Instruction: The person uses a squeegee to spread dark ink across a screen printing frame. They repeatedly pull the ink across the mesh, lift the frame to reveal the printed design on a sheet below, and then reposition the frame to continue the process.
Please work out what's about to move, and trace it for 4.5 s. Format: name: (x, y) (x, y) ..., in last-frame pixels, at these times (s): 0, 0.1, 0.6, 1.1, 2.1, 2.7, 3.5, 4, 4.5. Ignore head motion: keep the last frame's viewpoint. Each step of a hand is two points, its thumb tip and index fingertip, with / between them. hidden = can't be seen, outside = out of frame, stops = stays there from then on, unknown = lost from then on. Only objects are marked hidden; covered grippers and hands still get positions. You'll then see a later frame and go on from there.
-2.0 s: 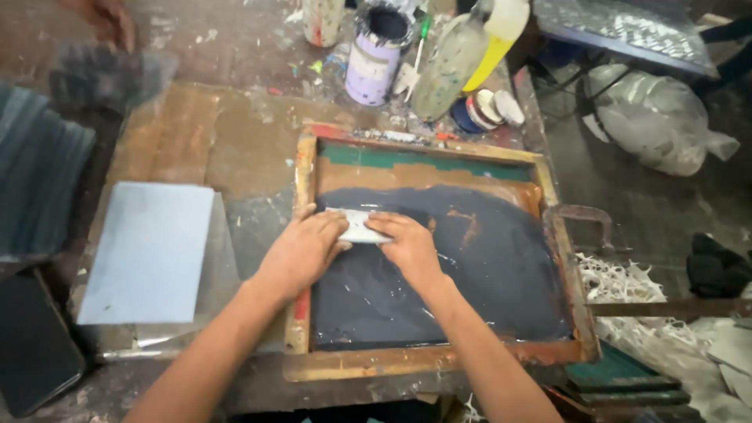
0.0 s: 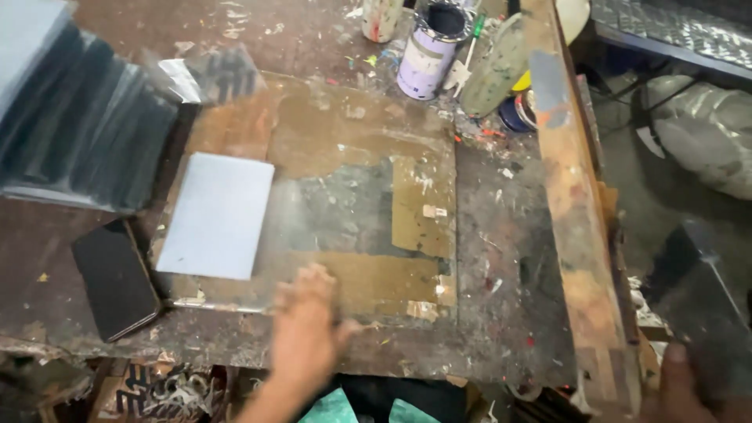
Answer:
wooden screen printing frame: hidden (576, 212) (587, 260) (575, 259) (474, 242) (474, 242) hidden hidden hidden
ink-covered squeegee: hidden (700, 293) (728, 347) (683, 320) (405, 224) (402, 333) hidden hidden hidden
clear plastic sheet: (300, 241) (332, 248) (398, 194) (403, 250) hidden hidden hidden (269, 87) (178, 77)
left hand: (357, 317)/(323, 266) (398, 347)/(374, 289) (438, 276)/(426, 229) (434, 351)/(434, 299) (392, 244)/(391, 220) (331, 300)/(312, 266) (467, 294)/(461, 281) (254, 179)/(236, 178) (208, 242)/(149, 231)

